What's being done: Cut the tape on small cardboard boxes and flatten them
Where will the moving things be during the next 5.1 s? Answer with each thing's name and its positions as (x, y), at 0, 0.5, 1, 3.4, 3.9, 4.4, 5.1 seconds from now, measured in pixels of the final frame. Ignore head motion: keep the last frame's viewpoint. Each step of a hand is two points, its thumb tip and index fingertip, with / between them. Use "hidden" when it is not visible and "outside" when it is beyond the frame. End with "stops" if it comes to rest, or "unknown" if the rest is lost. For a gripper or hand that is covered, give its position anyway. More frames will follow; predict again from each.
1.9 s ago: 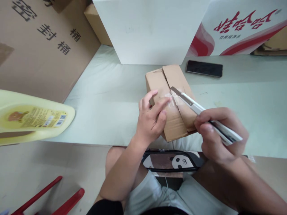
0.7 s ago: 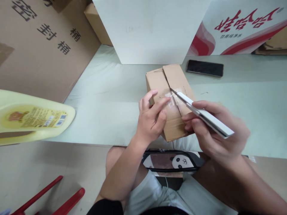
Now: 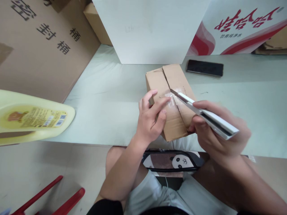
small taped cardboard box: (172, 103) (172, 102) (172, 103) (172, 103) (175, 102) (154, 98) (158, 93)
white utility knife: (204, 114) (204, 114) (207, 115) hidden (245, 103) (198, 102) hidden
left hand: (166, 111)/(170, 99) (166, 112)/(169, 99) (165, 112)/(169, 99) (165, 110)/(169, 99) (164, 110)/(167, 99) (137, 101)/(140, 99) (128, 90)/(132, 93)

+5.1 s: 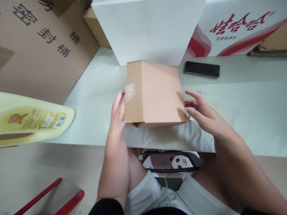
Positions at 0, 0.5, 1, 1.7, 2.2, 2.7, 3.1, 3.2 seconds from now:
small taped cardboard box: (156, 94) (157, 95) (154, 94) (157, 96) (157, 93) (161, 89) stops
left hand: (126, 92)/(131, 95) (116, 96)/(125, 89) (118, 94)/(121, 85) (111, 93)/(119, 88) (121, 92)/(119, 90) (143, 111)/(124, 84) (138, 103)/(120, 85) (136, 102)/(124, 88)
right hand: (185, 107)/(183, 93) (197, 105)/(196, 85) (187, 110)/(183, 91) (183, 107)/(187, 91) (179, 110)/(179, 105) (184, 104)/(184, 101) (188, 99)/(188, 102) (188, 100)/(189, 101)

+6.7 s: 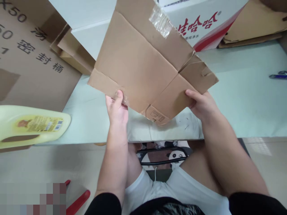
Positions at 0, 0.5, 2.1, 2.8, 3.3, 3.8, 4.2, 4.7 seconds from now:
small taped cardboard box: (148, 63) (214, 49) (255, 24) stops
narrow brown cardboard box: (76, 54) (76, 54) (76, 54) (76, 54) (76, 54) (80, 57) (112, 76) (144, 85)
left hand: (123, 89)/(116, 84) (140, 116)/(138, 110) (140, 118)/(139, 112) (142, 120)/(141, 113) (145, 124)/(144, 122) (144, 124)/(143, 124) (142, 123)/(143, 122) (141, 119)/(142, 120)
right hand: (184, 90)/(186, 83) (244, 69)/(230, 70) (265, 28)/(247, 42) (156, 85)/(156, 88) (92, 78)/(82, 67) (84, 72)/(80, 56) (116, 88)/(113, 66) (164, 92)/(159, 83)

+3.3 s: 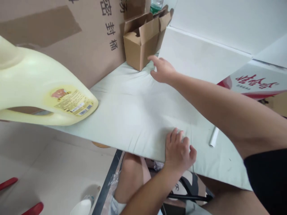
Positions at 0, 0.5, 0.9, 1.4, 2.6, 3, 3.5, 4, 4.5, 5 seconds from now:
narrow brown cardboard box: (141, 45) (144, 48) (180, 85) (220, 110) (230, 114) (238, 123) (239, 130) (228, 127) (229, 128) (222, 128)
left hand: (190, 146)/(188, 143) (191, 147)/(188, 146) (185, 143)/(185, 142) (183, 138)/(182, 139) (183, 139)/(182, 141) (181, 135)/(180, 140) (246, 144)/(222, 119) (220, 137)/(214, 122) (232, 163)/(224, 128) (236, 149)/(224, 131)
right hand: (152, 74)/(147, 59) (144, 64)/(149, 48) (202, 102)/(207, 80) (265, 133)/(253, 119) (263, 144)/(257, 140) (281, 158)/(272, 156) outside/(282, 179) outside/(263, 139) (262, 162)/(243, 132) (256, 152)/(232, 133)

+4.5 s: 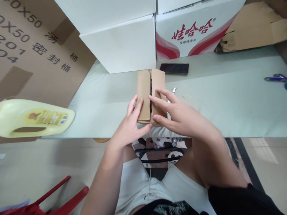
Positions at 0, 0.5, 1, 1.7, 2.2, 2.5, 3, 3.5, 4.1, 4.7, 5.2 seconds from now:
white utility knife: (172, 95) (172, 95) (172, 95) (172, 98) (176, 85) (183, 81) (192, 77) (189, 78) (185, 79) (170, 92) (162, 98)
narrow brown cardboard box: (151, 96) (151, 98) (151, 99) (152, 99) (151, 99) (152, 98) (152, 98) (152, 99) (141, 98) (141, 98) (144, 94)
left hand: (151, 123)/(142, 98) (152, 111)/(146, 101) (151, 111)/(148, 101) (151, 109)/(148, 101) (150, 108)/(147, 100) (151, 109)/(148, 101) (151, 109)/(147, 101) (151, 110)/(147, 101) (126, 107)/(125, 101) (126, 109)/(133, 110) (139, 109)/(143, 106)
right hand: (153, 115)/(147, 97) (156, 109)/(149, 100) (155, 110)/(150, 102) (166, 107)/(166, 105) (175, 93)/(171, 87) (182, 87)/(177, 78) (184, 77)/(182, 76) unknown

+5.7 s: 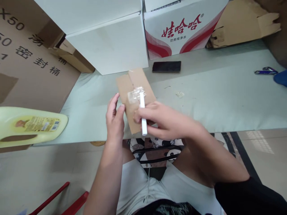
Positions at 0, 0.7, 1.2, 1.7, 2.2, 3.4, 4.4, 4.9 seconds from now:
white utility knife: (143, 112) (195, 76) (186, 80) (175, 87) (177, 91) (166, 93) (163, 86) (163, 87)
narrow brown cardboard box: (136, 100) (154, 101) (155, 100) (152, 100) (152, 99) (150, 100) stops
left hand: (125, 104)/(118, 95) (143, 114)/(153, 107) (164, 120)/(158, 113) (160, 118)/(158, 113) (160, 119)/(158, 113) (155, 118)/(156, 111) stops
right hand: (145, 124)/(141, 126) (203, 67)/(189, 69) (212, 61)/(190, 49) (164, 81)/(164, 80) (163, 87)/(165, 91) (152, 97)/(152, 92) (151, 92)/(149, 90) (151, 91)/(149, 90)

